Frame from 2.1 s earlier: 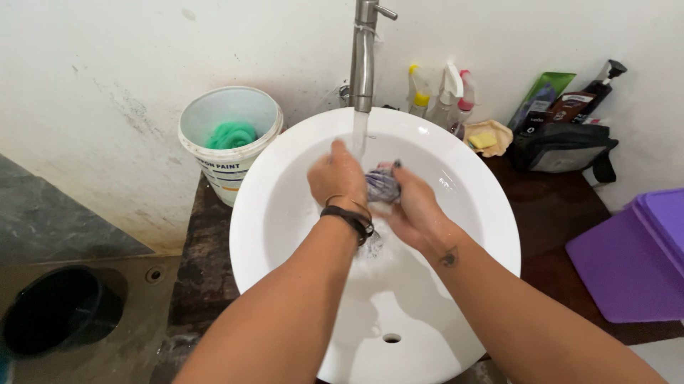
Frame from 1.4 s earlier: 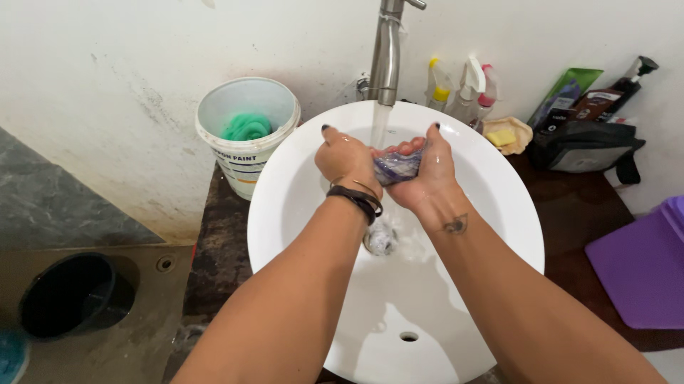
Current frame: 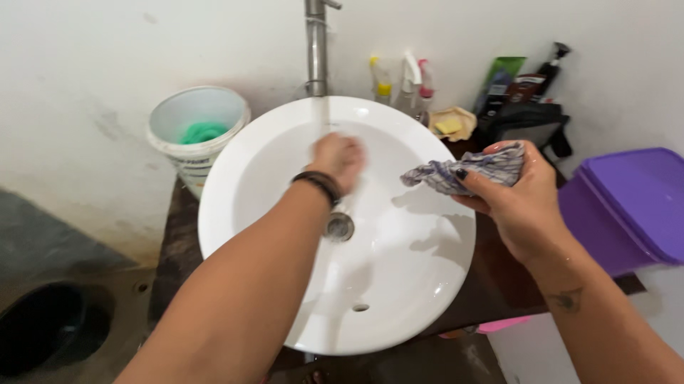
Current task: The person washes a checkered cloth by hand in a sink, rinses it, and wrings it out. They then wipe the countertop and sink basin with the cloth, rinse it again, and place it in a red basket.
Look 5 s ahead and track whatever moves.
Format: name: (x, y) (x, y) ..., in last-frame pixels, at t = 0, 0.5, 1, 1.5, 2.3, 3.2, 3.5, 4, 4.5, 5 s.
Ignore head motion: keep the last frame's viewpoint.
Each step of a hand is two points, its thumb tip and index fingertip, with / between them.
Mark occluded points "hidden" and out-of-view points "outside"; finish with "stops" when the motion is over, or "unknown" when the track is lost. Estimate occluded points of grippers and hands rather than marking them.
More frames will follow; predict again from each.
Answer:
checkered cloth: (470, 171) (477, 171) (505, 177) (490, 186) (450, 190) (446, 177) (470, 172) (519, 154) (552, 143) (528, 152)
left hand: (345, 140)/(348, 140) (365, 149)/(376, 156) (300, 146)/(323, 137) (326, 153)/(333, 171) (310, 151)/(333, 151) (303, 181)/(320, 176) (356, 130)/(363, 131) (354, 123)/(368, 131) (446, 169)/(449, 155) (331, 182)/(340, 195)
right hand: (467, 172)/(483, 153) (474, 176)/(489, 153) (506, 181)/(521, 158) (488, 188)/(503, 167) (448, 192)/(462, 171) (439, 182)/(454, 160) (460, 176)/(478, 153) (512, 160)/(534, 136) (549, 148)/(573, 121) (527, 157)/(547, 132)

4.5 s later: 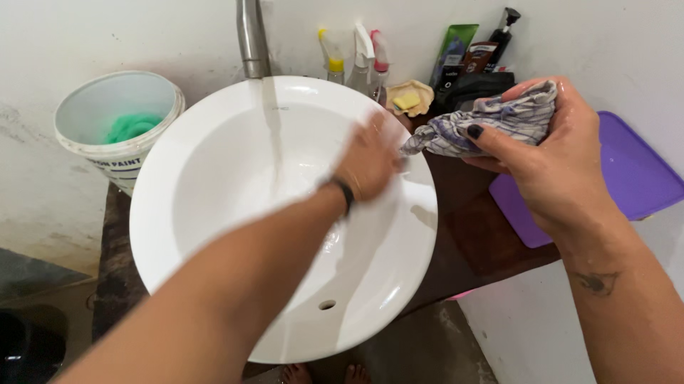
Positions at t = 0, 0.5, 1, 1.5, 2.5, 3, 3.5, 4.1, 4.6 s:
checkered cloth: (486, 125) (464, 136) (439, 140) (413, 158) (430, 188) (407, 205) (341, 222) (154, 228) outside
left hand: (395, 156)/(398, 140) (275, 179)/(287, 192) (240, 152)/(261, 145) (268, 168)/(274, 171) outside (297, 240)/(301, 231) (331, 285)/(315, 182) (151, 275)/(166, 217) outside
right hand: (483, 130)/(505, 100) (462, 141)/(481, 113) (437, 142)/(454, 115) (410, 160)/(424, 134) (434, 186)/(444, 160) (412, 203)/(416, 178) (345, 213)/(339, 182) (268, 193)/(285, 169) (104, 131)/(114, 163)

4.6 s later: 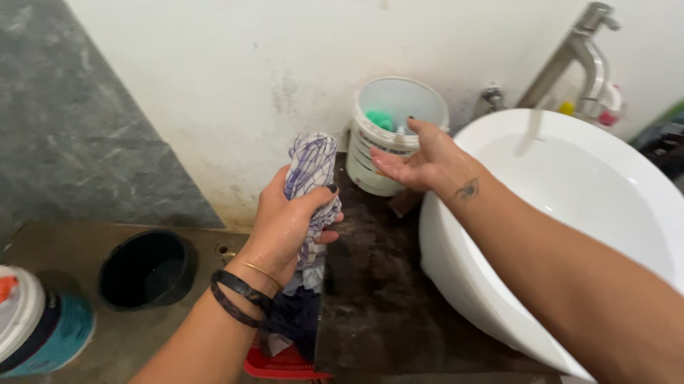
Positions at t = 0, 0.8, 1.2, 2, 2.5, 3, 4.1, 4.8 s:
checkered cloth: (311, 179) (270, 178) (274, 175) (312, 121) (327, 82) (353, 90) (372, 122) (632, 244)
scrub brush with white and yellow bristles: (405, 202) hidden hidden (367, 223) (507, 214) (571, 250) (645, 245) (626, 218)
white Nippon Paint bucket with green item inside: (394, 134) (394, 134) (394, 134) (394, 134) (394, 134) (386, 133) (406, 144) (658, 135)
left hand: (332, 190)/(326, 175) (307, 198)/(295, 190) (317, 203)/(302, 192) (337, 161)/(326, 149) (354, 108)/(319, 114) (359, 116)/(348, 122) (346, 134)/(315, 143) (522, 274)/(506, 235)
right hand: (408, 121)/(386, 148) (368, 167)/(367, 173) (370, 220)/(391, 191) (364, 251)/(371, 222) (543, 242)/(538, 213) (616, 281)/(611, 259) (677, 271)/(628, 252) (630, 200)/(595, 205)

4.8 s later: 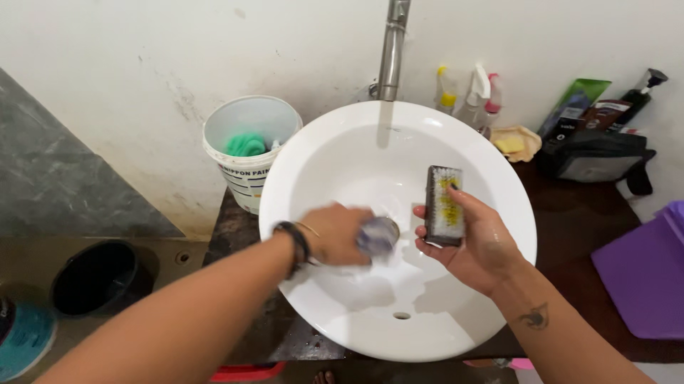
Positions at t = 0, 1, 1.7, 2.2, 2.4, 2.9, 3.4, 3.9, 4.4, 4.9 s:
checkered cloth: (376, 237) (384, 209) (235, 299) stops
scrub brush with white and yellow bristles: (445, 206) (433, 174) (383, 162) (379, 164) (368, 168) (369, 197) (386, 186) (377, 185) (382, 179) (383, 183)
left hand: (361, 266)/(363, 228) (370, 229)/(379, 201) (336, 62)/(335, 52) (402, 21)/(405, 14) (418, 23)/(415, 18) (360, 94)/(370, 110) (375, 147)/(384, 155) (378, 133)/(387, 146) (370, 119)/(378, 126) (377, 126)/(384, 135)
right hand: (449, 188)/(427, 194) (440, 157)/(425, 162) (394, 131)/(373, 146) (387, 134)/(365, 148) (380, 135)/(354, 153) (376, 171)/(362, 179) (390, 165)/(373, 172) (389, 164)/(369, 169) (396, 158)/(369, 169) (391, 165)/(374, 173)

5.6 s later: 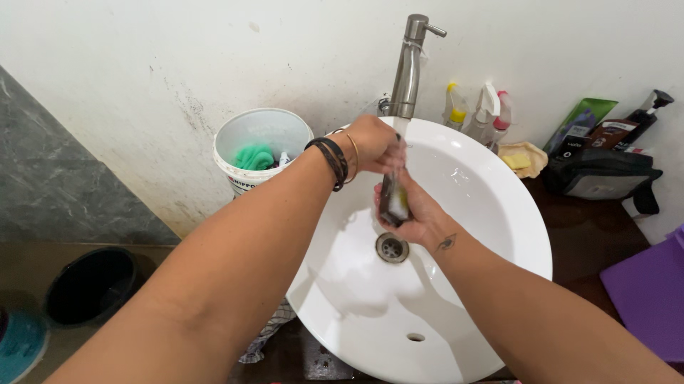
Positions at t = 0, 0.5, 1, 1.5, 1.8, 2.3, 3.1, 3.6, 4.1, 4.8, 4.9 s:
scrub brush with white and yellow bristles: (394, 198) (392, 193) (396, 181) (395, 199) (389, 198) (392, 187) (405, 200) (399, 253) (382, 238) (517, 164) (499, 164)
steel faucet lever: (436, 31) (436, 31) (436, 31) (436, 31) (436, 31) (445, 37) (422, 40) (427, 27) stops
left hand: (397, 140)/(404, 151) (394, 141)/(401, 154) (399, 134)/(400, 147) (396, 147)/(394, 156) (382, 144)/(384, 149) (443, 53)/(440, 44) (431, 48)/(425, 41) (419, 141)/(412, 150) (414, 150)/(416, 156) (442, 216)/(417, 199) (448, 221)/(423, 203)
right hand: (401, 169)/(385, 180) (405, 180)/(382, 180) (412, 170)/(394, 169) (399, 171)/(370, 182) (398, 171)/(371, 179) (413, 166)/(387, 168) (403, 214)/(398, 200) (389, 238)/(390, 239) (388, 246)/(383, 242) (523, 150)/(513, 139) (493, 172)/(489, 157)

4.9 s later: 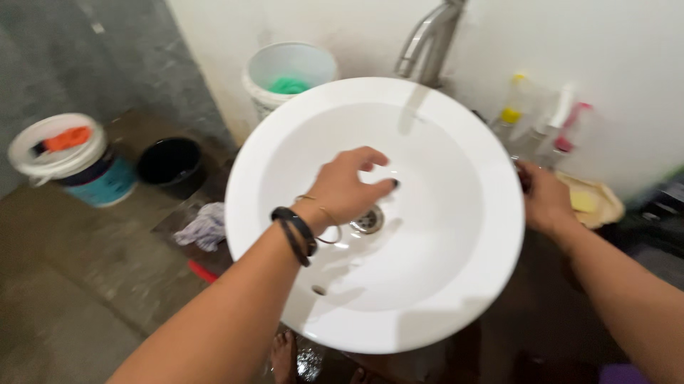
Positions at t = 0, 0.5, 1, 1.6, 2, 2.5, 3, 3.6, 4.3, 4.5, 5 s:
checkered cloth: (203, 226) (203, 226) (203, 226) (203, 226) (203, 226) (203, 226) (203, 226) (203, 226) (203, 226) (203, 226) (193, 207)
white Nippon Paint bucket with green item inside: (289, 82) (289, 82) (289, 82) (289, 82) (293, 94) (246, 56) (188, 45) outside (553, 372) (550, 351) (550, 351)
left hand: (390, 186)/(383, 165) (393, 210)/(384, 188) (405, 199)/(406, 202) (242, 63)/(244, 67) (259, 79)/(259, 92) (194, 48)/(207, 52) outside/(56, 36) outside outside outside (214, 251)/(227, 224)
right hand: (510, 183)/(517, 167) (487, 226)/(487, 213) (502, 207)/(505, 203) (519, 164)/(525, 162) (411, 209)/(414, 209) (369, 277)/(372, 280) outside outside outside outside outside

